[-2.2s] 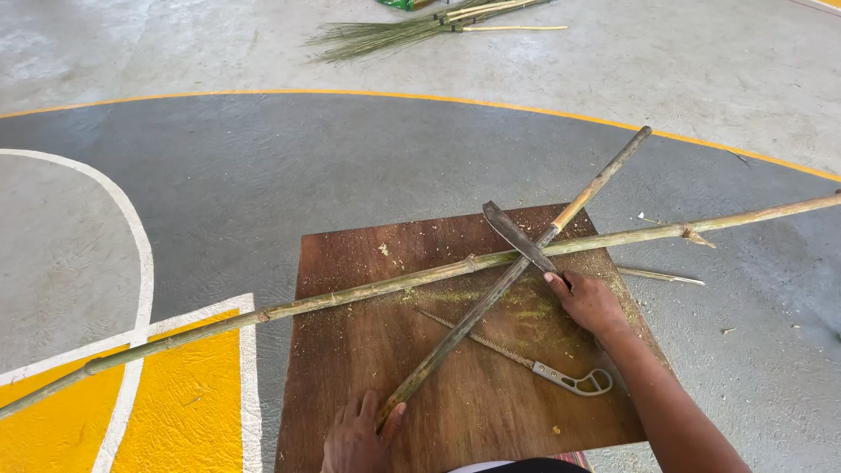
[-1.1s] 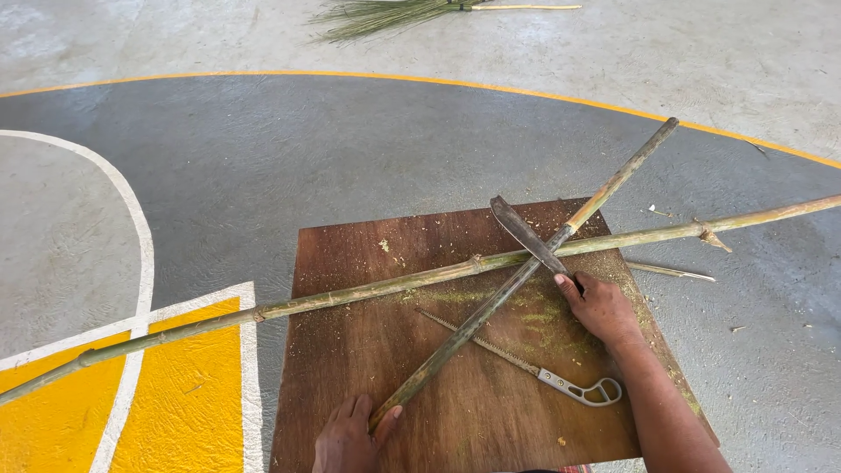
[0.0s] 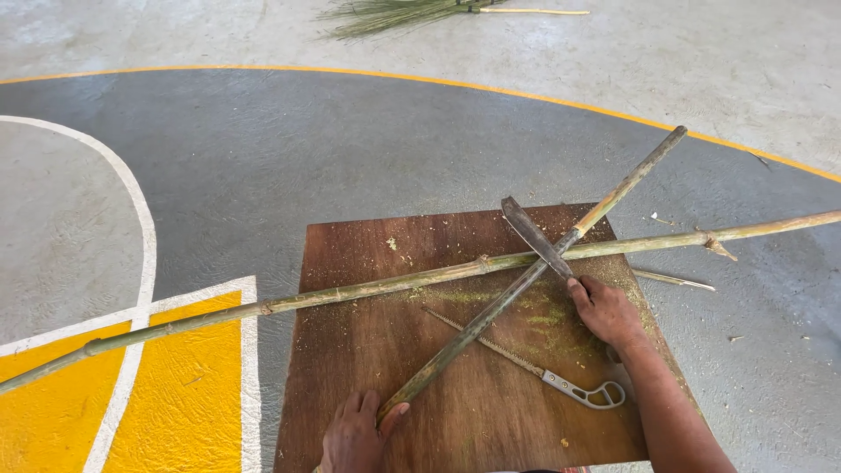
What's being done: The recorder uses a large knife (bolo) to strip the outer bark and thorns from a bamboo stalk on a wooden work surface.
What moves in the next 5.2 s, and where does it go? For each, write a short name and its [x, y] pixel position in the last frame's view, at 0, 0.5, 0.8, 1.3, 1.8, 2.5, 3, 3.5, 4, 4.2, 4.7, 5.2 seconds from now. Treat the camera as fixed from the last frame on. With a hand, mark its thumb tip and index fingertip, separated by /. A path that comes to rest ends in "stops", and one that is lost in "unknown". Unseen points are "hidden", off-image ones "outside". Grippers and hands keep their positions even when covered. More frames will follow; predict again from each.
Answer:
large bolo knife: [553, 259] [601, 212] [509, 280] [569, 218] [565, 220] [569, 208] [563, 217] [564, 234] [596, 234] [595, 230] [584, 227] [615, 228]
shorter bamboo stalk: [539, 267] [524, 275] [521, 276] [520, 279] [520, 287] [520, 270] [514, 279] [514, 279] [514, 284] [515, 290] [530, 288] [532, 290]
left hand: [403, 408]/[376, 409] [395, 393]/[384, 398] [388, 391]/[379, 394] [392, 396]/[380, 398] [396, 397]/[382, 403] [384, 378]/[373, 391] [377, 381]/[369, 392] [376, 374]/[367, 383] [363, 383]/[355, 390] [386, 400]/[369, 409] [391, 416]/[375, 407] [394, 413]/[375, 405]
right hand: [571, 282]/[578, 284] [608, 239]/[623, 247] [535, 302]/[547, 303] [585, 244]/[595, 259] [584, 244]/[592, 256] [587, 239]/[594, 243] [578, 243]/[589, 260] [578, 260]/[589, 274] [606, 259]/[622, 276] [604, 254]/[619, 269] [599, 256]/[600, 261] [618, 247]/[631, 266]

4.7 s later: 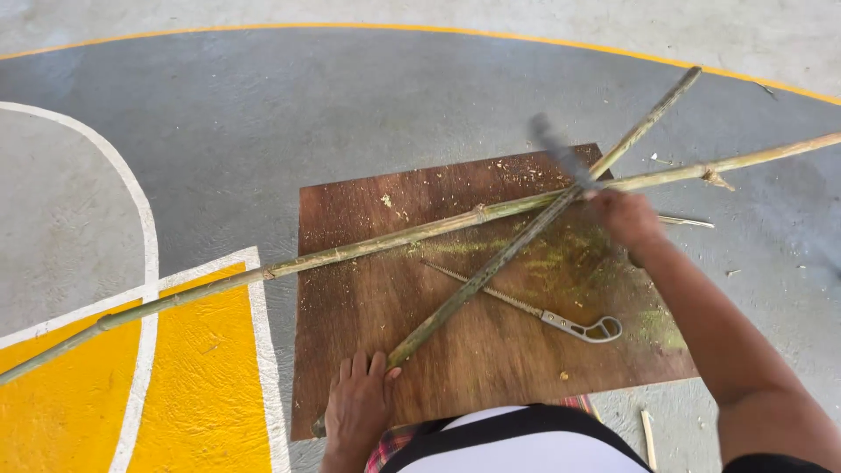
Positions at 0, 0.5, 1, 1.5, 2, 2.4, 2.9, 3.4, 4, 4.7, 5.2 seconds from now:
large bolo knife: [578, 172] [609, 172] [566, 176] [567, 169] [485, 225] [482, 233] [567, 218] [579, 249] [579, 249] [567, 225] [562, 234]
shorter bamboo stalk: [526, 236] [527, 239] [568, 199] [560, 164] [533, 160] [542, 155] [474, 87] [373, 93] [289, 378] [422, 285] [424, 283]
left hand: [397, 369]/[380, 362] [399, 366]/[381, 360] [454, 313]/[437, 308] [434, 279]/[433, 285] [432, 242]/[444, 270] [432, 247]/[443, 276] [451, 256]/[444, 260] [492, 253]/[489, 247] [408, 345]/[400, 288] [416, 299]/[411, 271] [422, 301]/[415, 271]
right hand: [594, 201]/[595, 206] [613, 191]/[626, 210] [574, 192]/[587, 212] [572, 190]/[577, 213] [516, 240]/[530, 245] [515, 256]/[523, 253] [578, 233]/[582, 257] [483, 249]/[478, 204] [458, 260]/[437, 250] [577, 254]/[600, 230] [565, 263]/[570, 254]

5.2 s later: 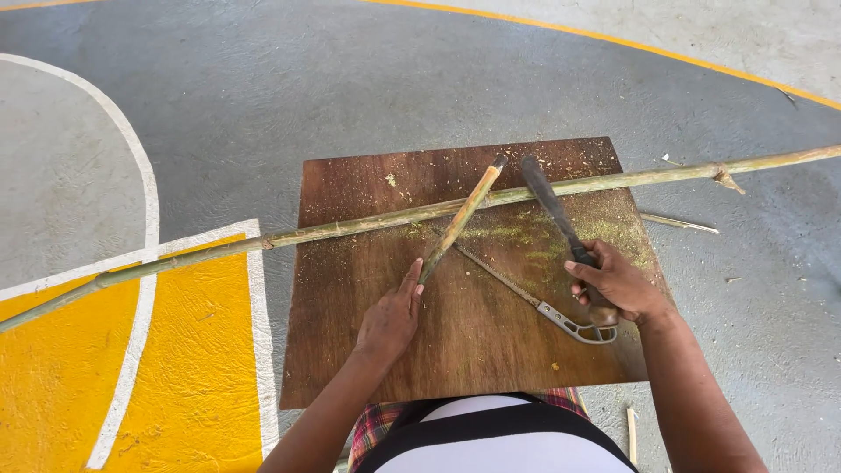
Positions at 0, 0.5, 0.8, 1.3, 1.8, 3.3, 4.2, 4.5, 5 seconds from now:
large bolo knife: [569, 234] [489, 253] [485, 232] [526, 171] [485, 236] [502, 161] [497, 168] [493, 168] [484, 173]
shorter bamboo stalk: [424, 272] [430, 268] [431, 273] [373, 363] stops
left hand: [421, 290]/[417, 260] [428, 297]/[424, 258] [428, 305]/[429, 264] [431, 307]/[437, 268] [423, 318]/[439, 269] [423, 321]/[443, 271] stops
right hand: [569, 264]/[574, 255] [517, 281]/[520, 245] [516, 257]/[534, 240] [548, 194]/[572, 213] [525, 257]/[537, 231] [517, 186]/[543, 184] [521, 177]/[548, 185] [512, 185]/[541, 185] [507, 187]/[533, 184]

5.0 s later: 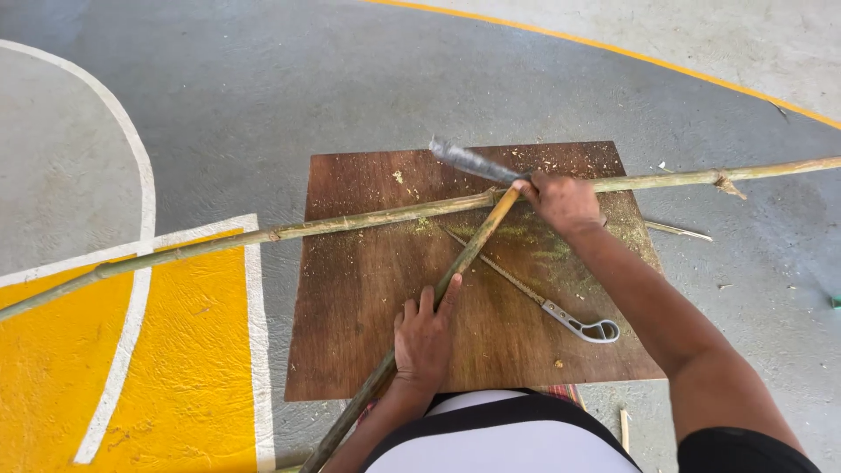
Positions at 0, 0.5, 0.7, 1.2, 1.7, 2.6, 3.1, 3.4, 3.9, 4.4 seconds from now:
large bolo knife: [499, 173] [504, 177] [526, 160] [528, 157] [526, 159] [511, 171] [508, 176] [511, 187] [528, 174] [512, 188]
left hand: [437, 319]/[456, 274] [439, 323]/[440, 271] [435, 322]/[451, 274] [436, 320]/[456, 277] [436, 324]/[456, 276] [436, 320]/[451, 273] [434, 323]/[433, 270] [434, 321]/[438, 272] [437, 320]/[440, 271] [440, 326]/[447, 275]
right hand: [519, 189]/[544, 187] [530, 184]/[553, 192] [539, 179]/[561, 188] [538, 181]/[560, 185] [537, 188]/[563, 195] [528, 182]/[551, 192] [542, 193]/[551, 192] [527, 209]/[540, 189] [542, 201]/[572, 210] [538, 209]/[562, 204]

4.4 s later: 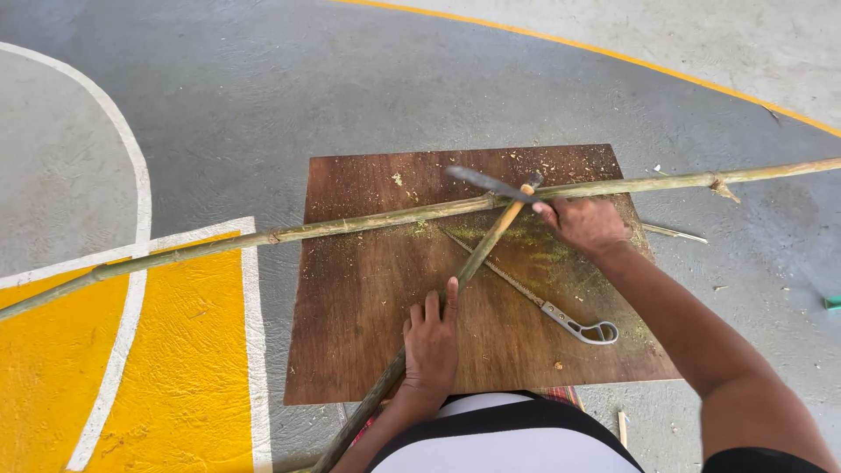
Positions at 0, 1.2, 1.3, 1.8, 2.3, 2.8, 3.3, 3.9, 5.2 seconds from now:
large bolo knife: [513, 192] [562, 180] [559, 179] [536, 183] [532, 182] [529, 178] [524, 194] [542, 182] [572, 179]
shorter bamboo stalk: [397, 367] [375, 342] [375, 342] [378, 340] [380, 340] [384, 345] [384, 340] [385, 341] [382, 355]
left hand: [440, 330]/[448, 279] [424, 309]/[446, 262] [425, 309]/[448, 263] [426, 306]/[447, 264] [429, 307]/[450, 263] [428, 314]/[449, 264] [431, 309]/[458, 267] [435, 312]/[458, 266] [438, 314]/[460, 267]
right hand: [539, 213]/[562, 208] [575, 204]/[593, 213] [577, 202]/[592, 211] [559, 204]/[569, 203] [559, 204]/[566, 199] [554, 207]/[562, 200] [555, 208]/[556, 197] [569, 210]/[574, 205] [580, 199]/[596, 208]

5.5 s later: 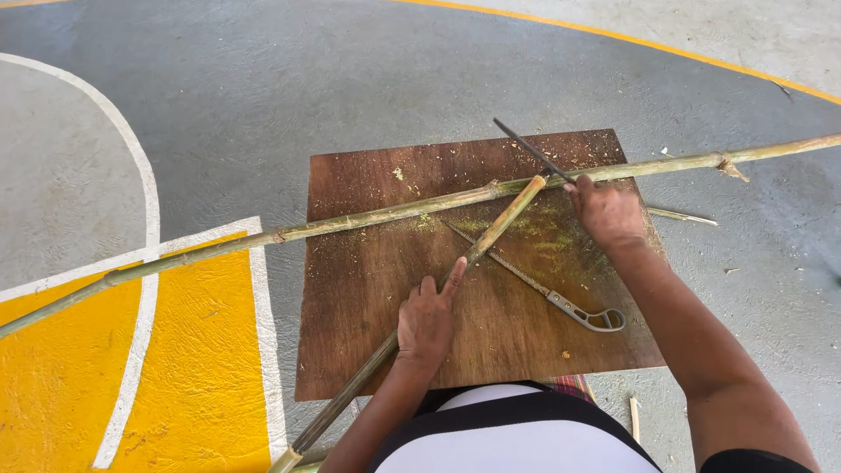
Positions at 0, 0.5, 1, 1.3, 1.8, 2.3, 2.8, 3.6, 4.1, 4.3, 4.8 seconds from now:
large bolo knife: [552, 167] [514, 205] [533, 191] [522, 190] [542, 162] [535, 186] [525, 199] [534, 190] [532, 177] [519, 190] [556, 168]
shorter bamboo stalk: [386, 348] [390, 349] [388, 350] [390, 347] [394, 347] [395, 346] [398, 345] [379, 322] stops
left hand: [440, 308]/[459, 258] [439, 308]/[459, 259] [438, 309]/[460, 261] [437, 309]/[460, 262] [443, 310]/[466, 267] [441, 317]/[467, 270] [448, 307]/[471, 268] [422, 295]/[451, 251] [424, 290]/[451, 246] [426, 292]/[453, 247] [429, 296]/[455, 253]
right hand: [572, 192]/[588, 194] [549, 213]/[549, 204] [562, 198]/[574, 191] [562, 199]/[559, 187] [577, 195]/[565, 173] [555, 203]/[546, 202] [554, 207]/[563, 199] [562, 209]/[568, 197] [566, 207]/[553, 185] [565, 199]/[544, 183] [577, 187]/[586, 187]

